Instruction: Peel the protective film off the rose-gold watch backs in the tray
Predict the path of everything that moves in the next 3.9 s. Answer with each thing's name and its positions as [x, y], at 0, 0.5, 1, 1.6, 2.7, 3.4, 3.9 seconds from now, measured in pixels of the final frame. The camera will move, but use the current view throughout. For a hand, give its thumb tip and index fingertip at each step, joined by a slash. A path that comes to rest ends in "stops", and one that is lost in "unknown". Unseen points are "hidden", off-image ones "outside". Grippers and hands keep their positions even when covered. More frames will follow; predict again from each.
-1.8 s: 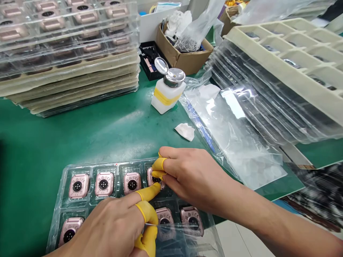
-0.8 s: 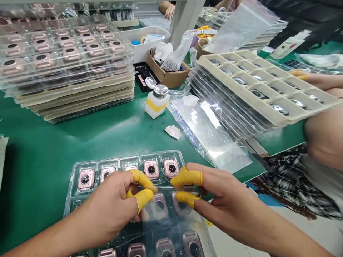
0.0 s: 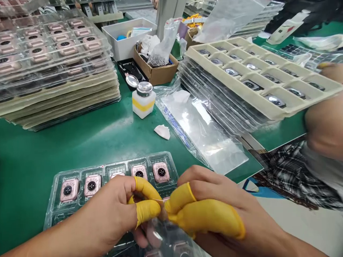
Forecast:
transparent film backing sheet: [165, 232] [179, 211] [178, 214] [178, 216] [178, 220] stops
left hand: [176, 213]/[164, 216] [155, 198]/[162, 209] [153, 200]/[158, 212] [152, 203]/[158, 215] [150, 207]/[161, 214] [149, 208]/[160, 217] [153, 206]/[158, 218]
right hand: [183, 208]/[185, 231] [171, 165]/[166, 168] [173, 165]/[166, 169] [170, 165]/[164, 168] [169, 165]/[165, 169] [168, 166]/[164, 167] [166, 166]/[164, 167]

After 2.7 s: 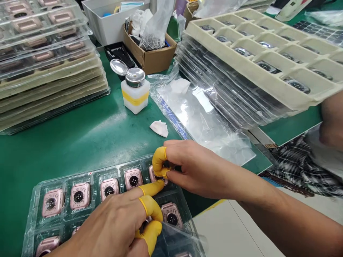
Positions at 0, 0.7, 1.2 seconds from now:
left hand: [145, 223]/[158, 230] [143, 225]/[157, 235] [148, 222]/[154, 236]

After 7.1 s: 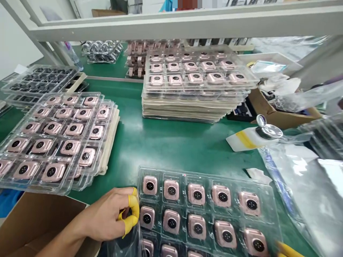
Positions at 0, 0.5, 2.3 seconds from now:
clear plastic tray of rose-gold watch backs: [197, 227] [190, 222] [199, 53]
transparent film backing sheet: [128, 241] [132, 235] hidden
left hand: [129, 219]/[129, 222] [125, 203]/[114, 213] [143, 41]/[143, 54]

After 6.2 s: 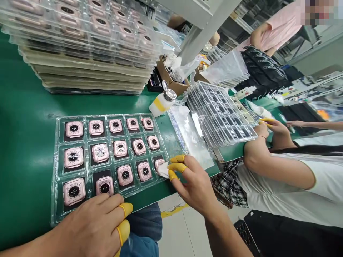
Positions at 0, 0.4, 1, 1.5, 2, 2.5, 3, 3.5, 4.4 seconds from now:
small white cleaning wipe: [163, 171] [160, 167] [163, 164] [162, 163] [162, 160] [162, 165] [152, 166] [139, 170] [116, 175]
left hand: [125, 225]/[128, 232] [115, 224]/[127, 230] [112, 227]/[123, 232] [109, 220]/[124, 234] [116, 219]/[127, 231] [120, 216]/[130, 227] [119, 224]/[129, 233] [119, 223]/[122, 237] [119, 225]/[119, 226]
right hand: [175, 172]/[170, 171] [169, 170]/[163, 165] [173, 171]/[165, 174] [170, 168]/[162, 167] [169, 164]/[164, 164] [168, 165]/[164, 169] [161, 169]/[156, 169] [150, 173]/[147, 175] [131, 177]/[127, 181]

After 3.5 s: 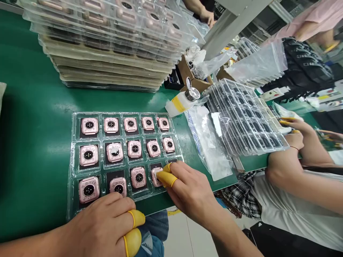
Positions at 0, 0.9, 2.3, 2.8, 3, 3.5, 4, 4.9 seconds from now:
small white cleaning wipe: [158, 176] [139, 177] [118, 187] [109, 183] [81, 188] [88, 191] [81, 157] [112, 151]
left hand: [136, 231]/[138, 244] [134, 230]/[132, 230] [96, 226]/[92, 243] [76, 228]/[82, 239] [74, 225]/[67, 248] [82, 227]/[67, 252] [79, 221]/[87, 229] [98, 226]/[90, 228]
right hand: [166, 178]/[162, 179] [146, 181]/[141, 183] [121, 191]/[121, 197] [112, 185]/[112, 189] [85, 191]/[90, 200] [89, 194]/[93, 203] [86, 151]/[92, 162] [117, 149]/[116, 153]

